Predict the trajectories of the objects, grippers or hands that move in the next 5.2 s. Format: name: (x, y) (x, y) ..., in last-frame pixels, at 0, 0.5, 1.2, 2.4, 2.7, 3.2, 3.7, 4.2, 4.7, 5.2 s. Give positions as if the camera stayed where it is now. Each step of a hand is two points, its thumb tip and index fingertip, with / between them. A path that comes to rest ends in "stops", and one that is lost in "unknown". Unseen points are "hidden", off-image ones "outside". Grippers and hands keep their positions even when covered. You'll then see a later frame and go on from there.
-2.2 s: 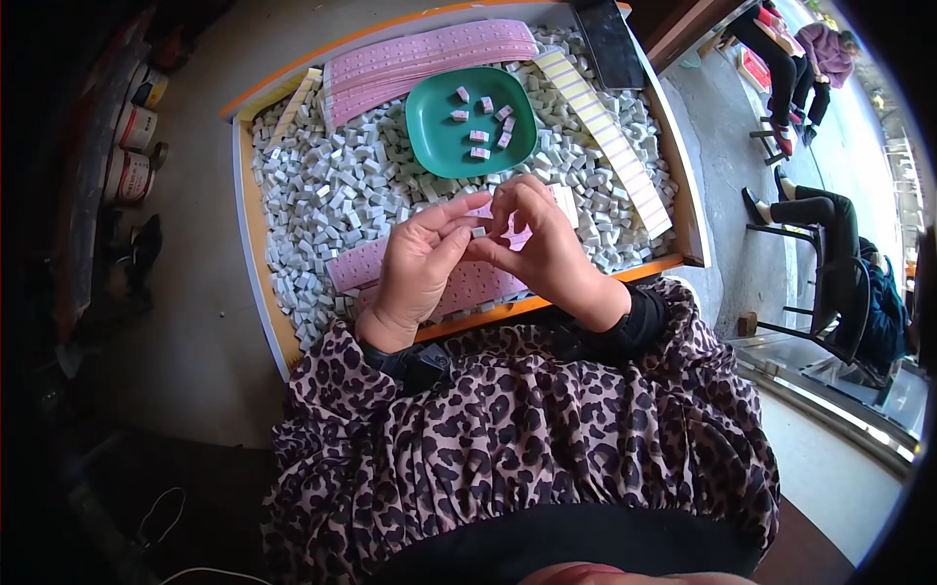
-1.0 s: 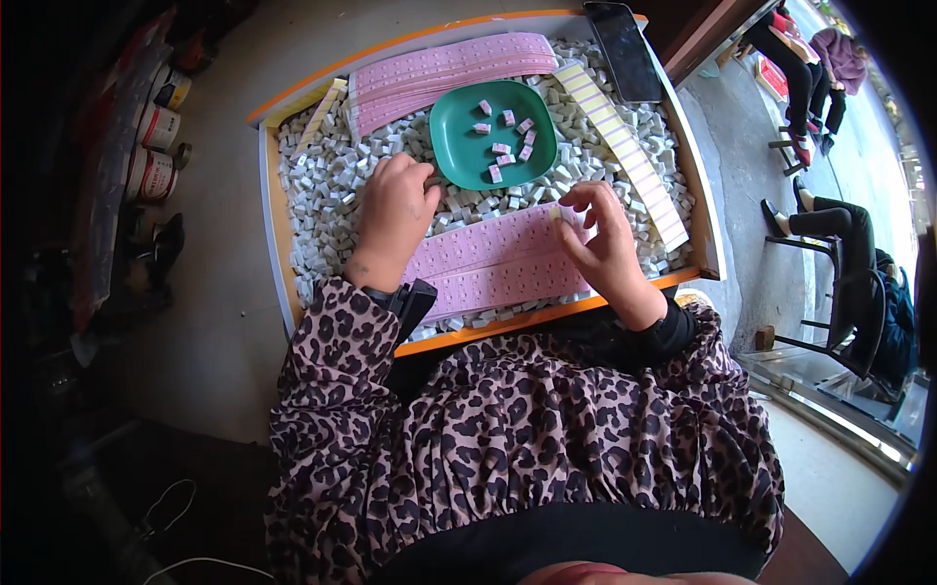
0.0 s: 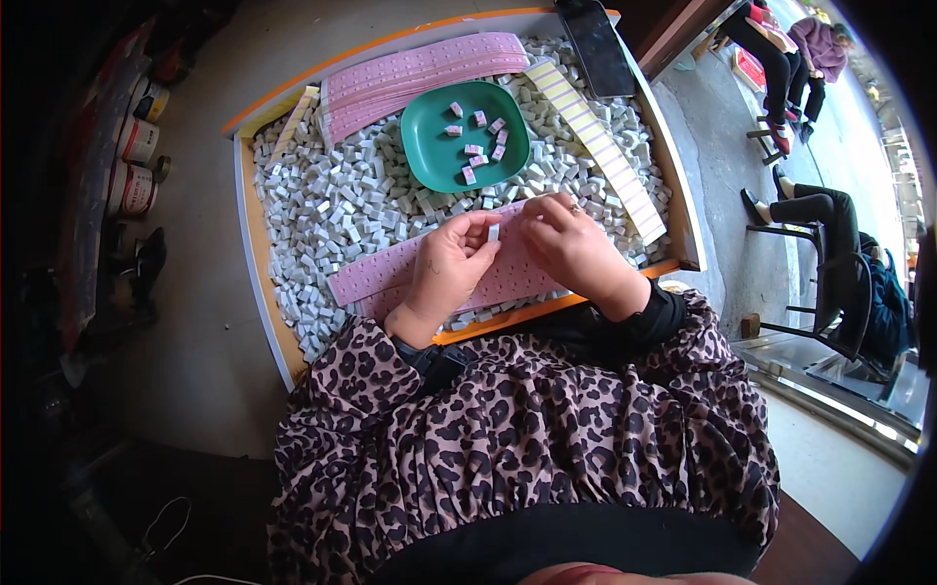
small white block: (493, 233) (489, 230) (489, 234) (468, 238) (459, 212) (440, 162) stops
left hand: (496, 244)/(500, 218) (497, 242)/(495, 216) (488, 249)/(487, 216) (468, 244)/(476, 204) (476, 215)/(480, 179) (379, 184)/(378, 174) (421, 213)/(415, 212) (495, 273)/(489, 262) (469, 211)/(464, 196) (459, 213)/(464, 195)
right hand: (529, 246)/(522, 227) (529, 240)/(515, 219) (505, 235)/(535, 223) (490, 255)/(492, 233) (512, 226)/(514, 201) (528, 219)/(532, 199) (513, 229)/(510, 211) (509, 237)/(503, 221) (511, 240)/(512, 229) (527, 270)/(537, 244)

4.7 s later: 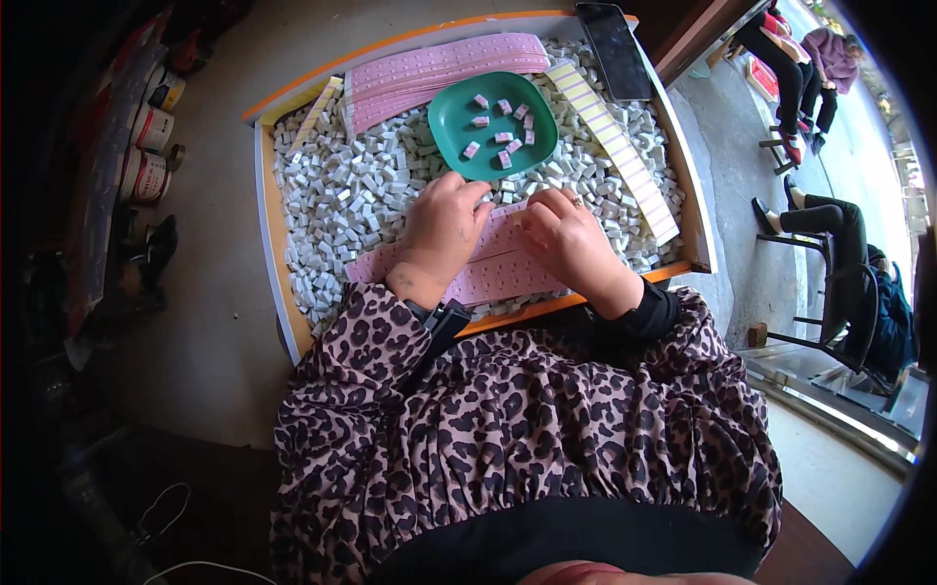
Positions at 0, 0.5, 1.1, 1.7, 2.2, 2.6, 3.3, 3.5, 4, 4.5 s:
small white block: hidden (480, 205) (478, 217) (479, 217) (482, 226) (477, 223) (479, 124) stops
small white block: hidden hidden hidden hidden hidden hidden hidden hidden (461, 196) (482, 228)
left hand: (488, 205)/(483, 190) (478, 207)/(483, 190) (475, 222)/(480, 204) (477, 229)/(485, 201) (474, 232)/(483, 196) (478, 234)/(485, 202) (412, 184)/(412, 176) (415, 182)/(414, 174) (455, 209)/(459, 194) (486, 239)/(489, 219)
right hand: (528, 235)/(530, 224) (544, 264)/(554, 239) (501, 222)/(532, 216) (489, 228)/(523, 219) (482, 237)/(505, 222) (491, 247)/(496, 225) (544, 212)/(549, 197) (537, 215)/(541, 202) (518, 229)/(509, 213) (521, 243)/(512, 230)

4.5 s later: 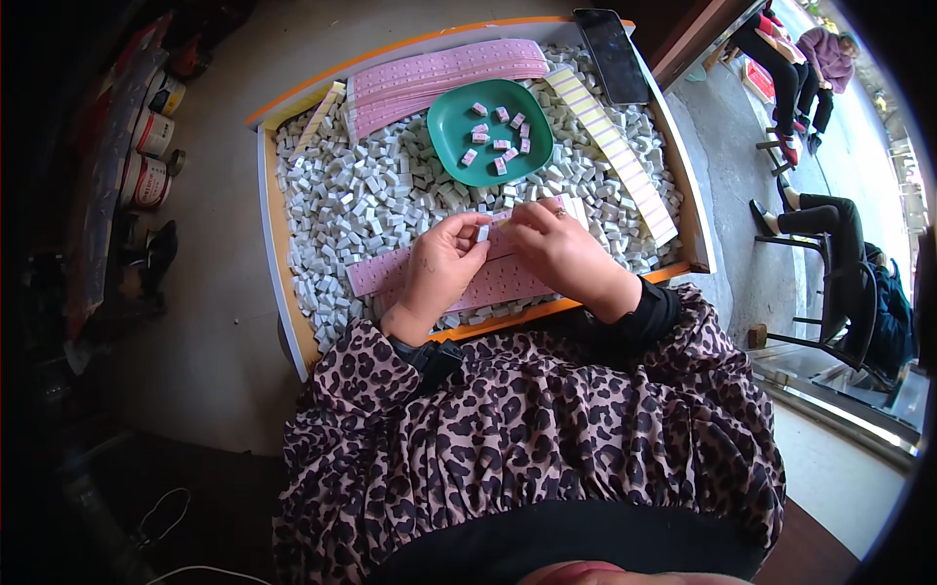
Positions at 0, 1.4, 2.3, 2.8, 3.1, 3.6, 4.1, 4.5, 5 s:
small white block: (483, 233) (489, 242) (492, 162) stops
left hand: (487, 243)/(490, 223) (491, 249)/(502, 217) (452, 204)/(449, 197) (446, 198)/(440, 186) (468, 227)/(466, 220) (471, 226)/(478, 206) (473, 227)/(479, 205) (471, 231)/(479, 206) (476, 238)/(481, 201)
right hand: (522, 247)/(513, 234) (488, 252)/(505, 235) (505, 239)/(493, 224) (500, 242)/(496, 233) (501, 238)/(499, 226) (517, 232)/(534, 224) (487, 231)/(515, 223) (485, 236)/(510, 225) (485, 248)/(492, 228)

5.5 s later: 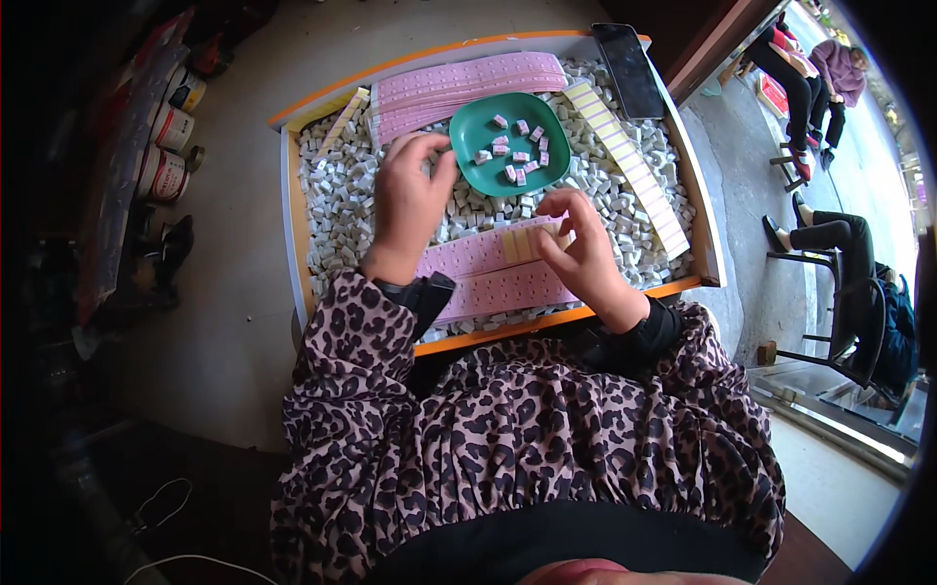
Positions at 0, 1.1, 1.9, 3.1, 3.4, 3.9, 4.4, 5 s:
small white block: hidden (474, 237) (493, 234) (504, 175) stops
small white block: hidden hidden hidden hidden hidden (472, 234) (482, 239) (490, 242)
left hand: (448, 159)/(448, 137) (475, 245)/(475, 224) (490, 247)/(492, 224) (465, 171)/(466, 144) (401, 198)/(407, 183) (476, 246)/(479, 229) (486, 252)/(484, 226) (492, 257)/(492, 229)
right hand: (541, 232)/(544, 210) (514, 259)/(508, 248) (501, 248)/(528, 238) (535, 236)/(540, 209) (505, 246)/(502, 230) (502, 253)/(496, 241) (517, 251)/(538, 238) (496, 250)/(526, 240)

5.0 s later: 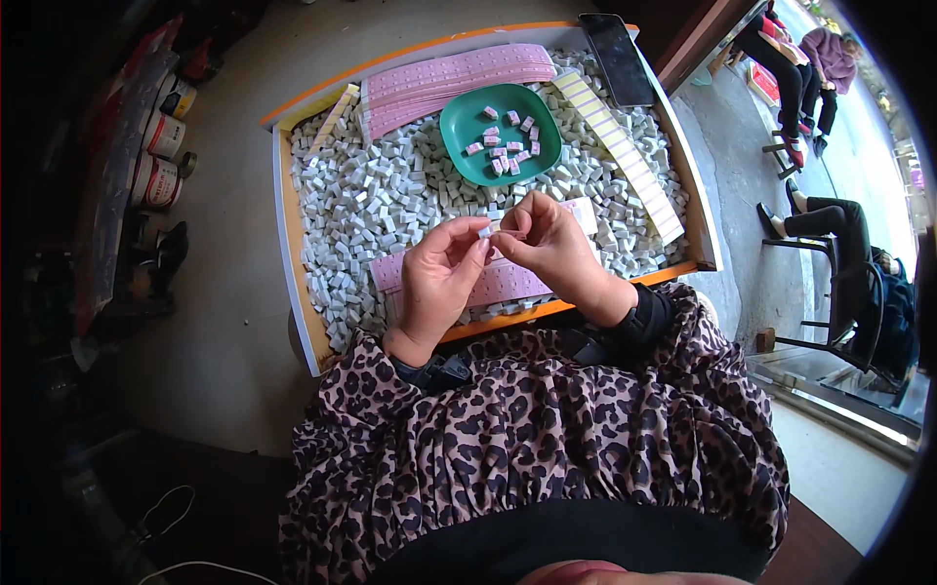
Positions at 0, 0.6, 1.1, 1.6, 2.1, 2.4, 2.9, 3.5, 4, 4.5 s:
small white block: hidden hidden hidden hidden (450, 236) (450, 238) (453, 236) (478, 237) (476, 248) (474, 219)
left hand: (487, 247)/(486, 219) (480, 244)/(489, 212) (477, 169)/(479, 149) (416, 186)/(415, 176) (451, 243)/(452, 227) (455, 246)/(454, 226) (459, 246)/(455, 223) (479, 254)/(475, 224) (485, 262)/(491, 216) (481, 218)/(486, 203)
right hand: (490, 241)/(520, 229) (489, 255)/(496, 234) (522, 226)/(526, 200) (491, 239)/(483, 226) (484, 246)/(479, 235) (490, 253)/(474, 236) (501, 250)/(507, 237) (483, 245)/(513, 232) (476, 262)/(492, 241) (507, 235)/(510, 207)

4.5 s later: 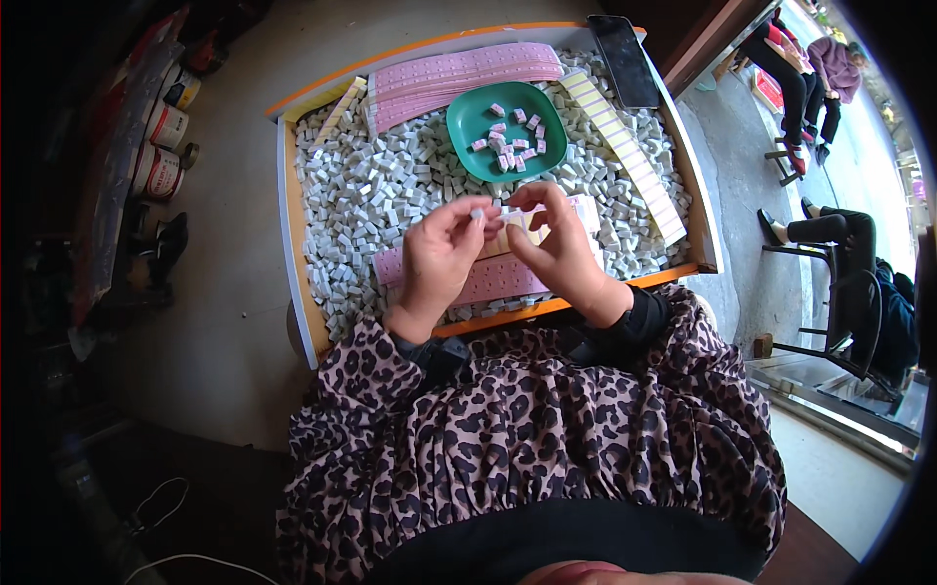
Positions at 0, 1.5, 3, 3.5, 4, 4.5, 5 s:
small white block: hidden (443, 232) (466, 240) (469, 205) hidden hidden hidden
left hand: (485, 214)/(490, 200) (448, 234)/(446, 218) (464, 251)/(471, 205) (483, 203)/(487, 173) (435, 217)/(435, 207) (433, 245)/(431, 233) (440, 239)/(436, 235)
right hand: (510, 233)/(514, 204) (491, 252)/(477, 240) (477, 259)/(487, 234) (515, 230)/(519, 196) (487, 236)/(482, 216) (461, 241)/(460, 232) (481, 258)/(467, 242)

